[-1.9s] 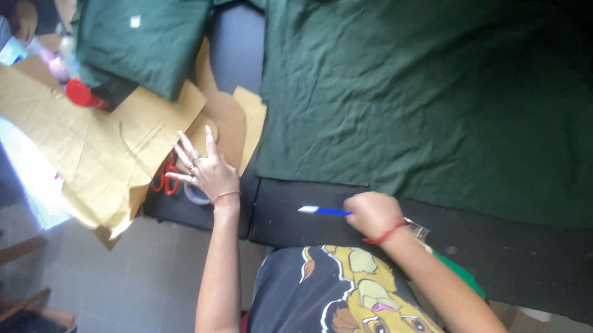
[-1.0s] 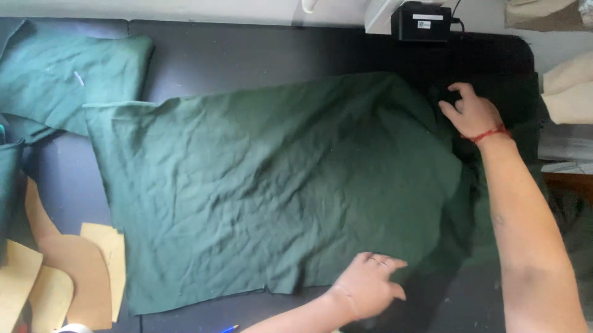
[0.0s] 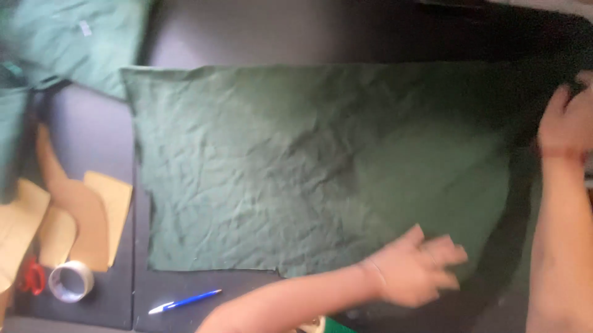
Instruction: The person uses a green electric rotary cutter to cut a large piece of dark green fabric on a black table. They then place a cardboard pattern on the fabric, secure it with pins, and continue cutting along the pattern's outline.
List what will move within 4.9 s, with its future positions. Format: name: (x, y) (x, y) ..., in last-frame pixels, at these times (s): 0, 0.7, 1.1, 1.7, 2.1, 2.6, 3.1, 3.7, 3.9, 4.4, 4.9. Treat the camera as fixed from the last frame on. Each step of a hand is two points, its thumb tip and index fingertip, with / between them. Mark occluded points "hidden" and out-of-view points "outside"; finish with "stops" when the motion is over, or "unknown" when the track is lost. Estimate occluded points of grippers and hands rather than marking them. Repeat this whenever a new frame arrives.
large dark green fabric: (303, 171) (300, 172) (314, 209) stops
creased tan trouser pattern: outside outside outside outside (14, 311) (313, 205) (326, 196) (293, 229) (253, 249) stops
smooth tan trouser pattern: (17, 227) (17, 227) (17, 227) (17, 227) (17, 227) (17, 227) outside outside outside (161, 214) (242, 145)
left hand: (435, 288)/(446, 283) (150, 73)/(130, 68) (127, 167)/(127, 155) outside outside/(89, 327) (91, 313)/(97, 306) (11, 306)/outside outside outside outside (193, 191)/(201, 198)

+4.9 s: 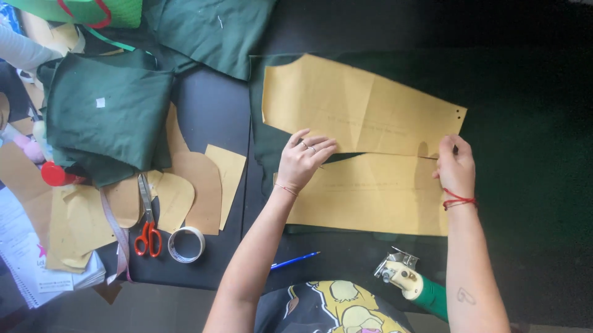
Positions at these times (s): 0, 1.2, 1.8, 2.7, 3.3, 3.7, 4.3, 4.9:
left hand: (329, 141)/(337, 146) (267, 116)/(255, 109) (263, 109)/(258, 114) (274, 217)/(265, 217) (259, 215)/(261, 211) (269, 207)/(262, 206) (273, 208)/(267, 211) (272, 207)/(267, 210)
right hand: (448, 139)/(449, 137) (451, 105)/(452, 108) (449, 102)/(452, 105) (465, 212)/(467, 217) (465, 207)/(463, 216) (458, 208)/(459, 210) (459, 211)/(464, 215) (459, 212)/(466, 216)

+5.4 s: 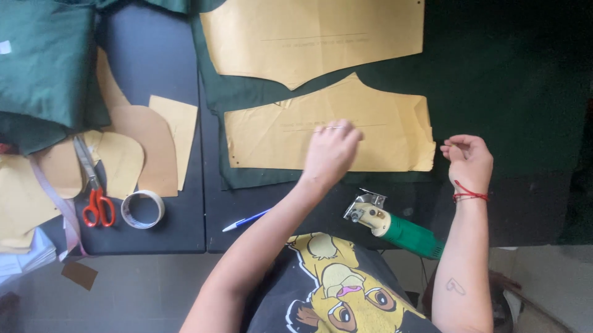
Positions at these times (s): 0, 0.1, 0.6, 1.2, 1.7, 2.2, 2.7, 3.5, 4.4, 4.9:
small lime green chalk: hidden hidden (452, 112) (434, 146) (444, 107) (358, 79) (434, 96) (232, 111) (278, 106) (226, 149)
left hand: (351, 141)/(355, 138) (396, 138)/(400, 133) (424, 153)/(435, 117) (420, 159)/(431, 119) (421, 158)/(429, 120) (421, 148)/(418, 138) (417, 152)/(428, 124) (272, 145)/(249, 125) (270, 170)/(249, 145) (272, 192)/(246, 160)
right hand: (453, 146)/(454, 140) (454, 140)/(458, 133) (449, 115)/(455, 108) (435, 147)/(436, 148) (439, 114)/(443, 109) (363, 84)/(363, 80) (434, 99)/(436, 95) (235, 111)/(232, 107) (285, 107)/(281, 100) (227, 148)/(222, 135)

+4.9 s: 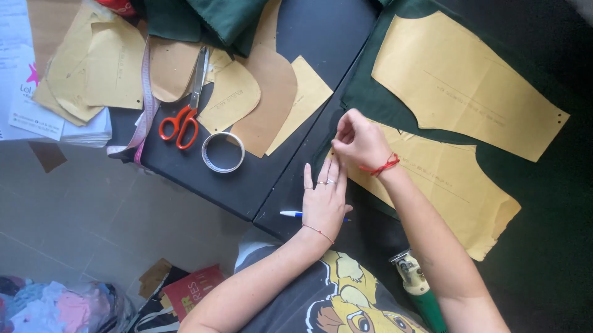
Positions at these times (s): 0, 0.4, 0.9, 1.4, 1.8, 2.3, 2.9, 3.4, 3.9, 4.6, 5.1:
small lime green chalk: (334, 145) (361, 135) (353, 186) (422, 230) (459, 250) (533, 241) (403, 58) (369, 53) (414, 11) (447, 5) (474, 38)
left hand: (350, 206)/(346, 165) (335, 179)/(336, 164) (330, 161)/(330, 167) (331, 161)/(333, 165) (330, 162)/(332, 164) (358, 155)/(366, 161) (422, 111)/(417, 74) (422, 107)/(414, 74) (422, 111)/(425, 61) (425, 110)/(432, 52) (426, 113)/(433, 51)
right hand: (335, 145)/(339, 131) (363, 137)/(358, 130) (355, 188)/(353, 184) (424, 234)/(422, 227) (461, 256)/(460, 249) (536, 243)/(531, 236) (407, 66)/(407, 55) (373, 54)/(369, 49) (412, 12)/(414, 1) (449, 12)/(449, 4) (475, 45)/(477, 38)

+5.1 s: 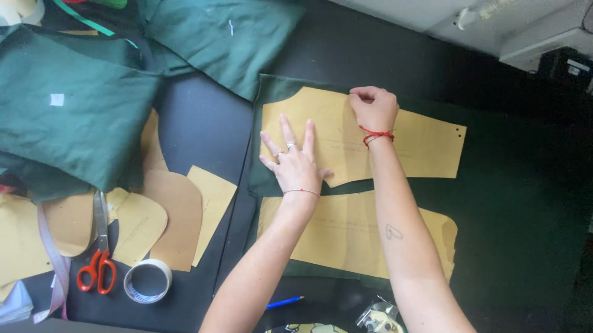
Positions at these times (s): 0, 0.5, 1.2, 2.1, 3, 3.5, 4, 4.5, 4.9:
creased tan trouser pattern: (354, 236) (354, 236) (354, 236) (354, 236) (354, 236) (354, 236) (354, 236) (354, 236) (370, 242)
smooth tan trouser pattern: (352, 137) (352, 137) (352, 137) (352, 137) (352, 137) (352, 137) (352, 137) (365, 143) (443, 277)
small lime green chalk: (350, 93) (447, 123) (459, 132) (364, 185) (455, 179) (304, 169) (312, 175) (469, 248) (478, 269)
left hand: (329, 177)/(311, 124) (329, 177)/(311, 125) (452, 154)/(456, 138) (330, 174)/(335, 168) (332, 185)/(341, 169) (267, 156)/(270, 156) (264, 154)/(269, 154) (275, 161)/(270, 158) outside
right hand: (353, 98)/(353, 93) (449, 128)/(449, 122) (464, 135)/(466, 131) (374, 193)/(372, 187) (456, 186)/(459, 178) (304, 174)/(305, 167) (309, 182)/(311, 177) (468, 254)/(471, 251) (440, 269)/(448, 264)

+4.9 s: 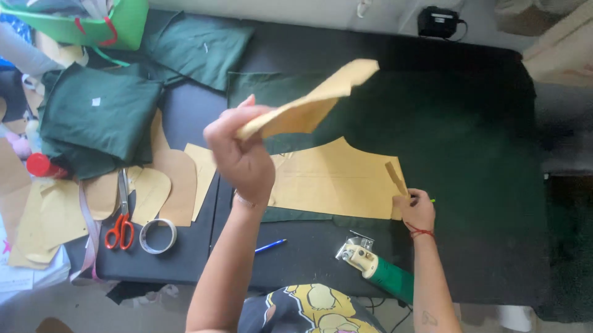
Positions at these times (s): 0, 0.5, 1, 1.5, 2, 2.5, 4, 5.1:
creased tan trouser pattern: (334, 182) (333, 252) outside outside hidden hidden hidden hidden
smooth tan trouser pattern: (310, 104) (365, 295) outside outside hidden hidden hidden hidden
green electric rotary cutter: (378, 270) (378, 270) (378, 270) (378, 270) (378, 270) (386, 262) (440, 217) (462, 159)
left hand: (256, 121)/(263, 115) (477, 309)/(474, 310) outside outside outside (333, 232)/(338, 226) (397, 225)/(408, 219) (375, 179)/(382, 176)
right hand: (400, 199)/(410, 197) outside outside outside (409, 332)/(434, 323) (389, 282)/(400, 256) (420, 218)/(444, 213) (469, 178)/(459, 156)

